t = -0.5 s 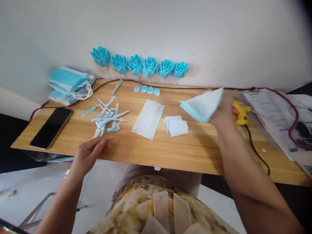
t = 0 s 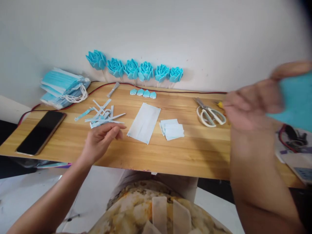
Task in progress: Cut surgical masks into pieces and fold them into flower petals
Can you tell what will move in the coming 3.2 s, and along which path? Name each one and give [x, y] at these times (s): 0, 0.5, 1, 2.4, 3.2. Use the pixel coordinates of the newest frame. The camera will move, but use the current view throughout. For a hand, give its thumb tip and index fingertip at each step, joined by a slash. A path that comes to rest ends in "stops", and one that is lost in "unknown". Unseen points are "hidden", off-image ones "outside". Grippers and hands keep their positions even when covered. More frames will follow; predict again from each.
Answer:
blue surgical mask piece: [174, 121] [165, 126] [162, 126] [167, 115] [171, 119]
left hand: [120, 127]/[124, 130] [160, 103]/[166, 108] [164, 122]/[158, 128] [157, 111]/[154, 114] [160, 118]/[160, 121]

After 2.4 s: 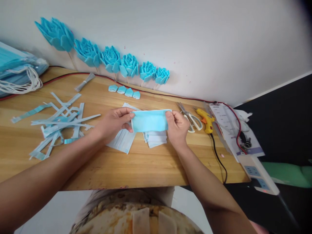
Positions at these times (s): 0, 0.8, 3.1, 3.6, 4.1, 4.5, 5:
blue surgical mask piece: [151, 121] [156, 127] [146, 129] [172, 113] [165, 114] [164, 119] [174, 113]
left hand: [140, 116]/[137, 118] [144, 126]/[143, 128] [165, 115]/[163, 119] [164, 91]/[173, 105] [171, 104]/[166, 106] [174, 112]/[170, 115] [172, 119]/[164, 121]
right hand: [167, 111]/[168, 122] [168, 111]/[168, 122] [153, 124]/[147, 123] [177, 104]/[174, 108] [170, 108]/[168, 112] [175, 106]/[172, 108] [191, 101]/[185, 106]

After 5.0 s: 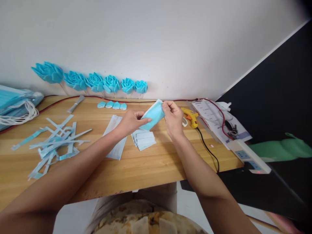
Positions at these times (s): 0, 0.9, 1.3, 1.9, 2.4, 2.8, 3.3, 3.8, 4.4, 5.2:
blue surgical mask piece: [153, 115] [147, 112] [141, 110] [143, 119] [144, 122] [144, 124] [144, 127] [138, 110] [135, 111] [136, 112]
left hand: [152, 120]/[146, 123] [151, 106]/[148, 109] [141, 99]/[139, 104] [146, 107]/[145, 112] [155, 117]/[150, 115] [156, 121]/[150, 118] [155, 124]/[149, 123] [145, 103]/[140, 106] [140, 102]/[134, 108] [139, 102]/[133, 111]
right hand: [163, 103]/[162, 107] [148, 112]/[150, 107] [135, 125]/[139, 117] [145, 114]/[145, 110] [152, 110]/[151, 112] [152, 111]/[150, 114] [146, 115]/[147, 119] [138, 121]/[141, 126] [133, 126]/[141, 133] [148, 112]/[147, 126]

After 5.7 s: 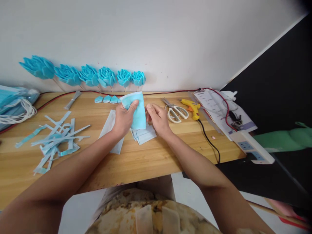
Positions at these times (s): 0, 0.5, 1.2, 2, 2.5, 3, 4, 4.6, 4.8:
blue surgical mask piece: [136, 109] [140, 116] [139, 115] [112, 70] [108, 78] [110, 80] [116, 84] [125, 89] [126, 89]
white-handled scissors: [174, 110] [174, 110] [174, 110] [171, 107] [147, 108] [142, 117] [142, 117] [143, 114] [144, 114]
left hand: [141, 100]/[136, 108] [146, 105]/[143, 112] [146, 108]/[140, 113] [109, 43]/[117, 68] [106, 61]/[108, 77] [108, 64]/[109, 77] [115, 68]/[116, 81] [125, 77]/[125, 85] [125, 77]/[125, 85]
right hand: [146, 104]/[148, 118] [150, 101]/[151, 114] [166, 92]/[162, 102] [170, 110]/[172, 101] [158, 102]/[138, 110] [148, 114]/[133, 119] [147, 114]/[132, 116] [148, 112]/[134, 114] [151, 111]/[135, 112]

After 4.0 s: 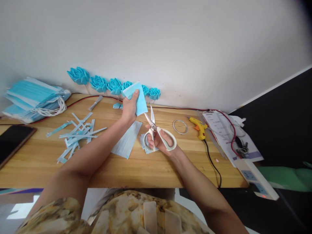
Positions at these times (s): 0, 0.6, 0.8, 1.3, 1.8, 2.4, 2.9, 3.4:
blue surgical mask piece: [137, 98] [143, 103] [144, 103] [142, 103] [141, 103] [141, 102] [141, 102] [145, 106]
left hand: [139, 87]/[137, 95] [146, 94]/[144, 99] [146, 94]/[144, 100] [143, 95]/[143, 100] [142, 95]/[142, 99] [143, 92]/[141, 98] [143, 93]/[142, 98] [149, 98]/[146, 104]
right hand: [160, 129]/[146, 127] [161, 127]/[147, 126] [163, 127]/[149, 125] [164, 126]/[149, 127] [161, 127]/[148, 125] [161, 126]/[149, 127] [160, 127]/[152, 130] [163, 123]/[154, 133]

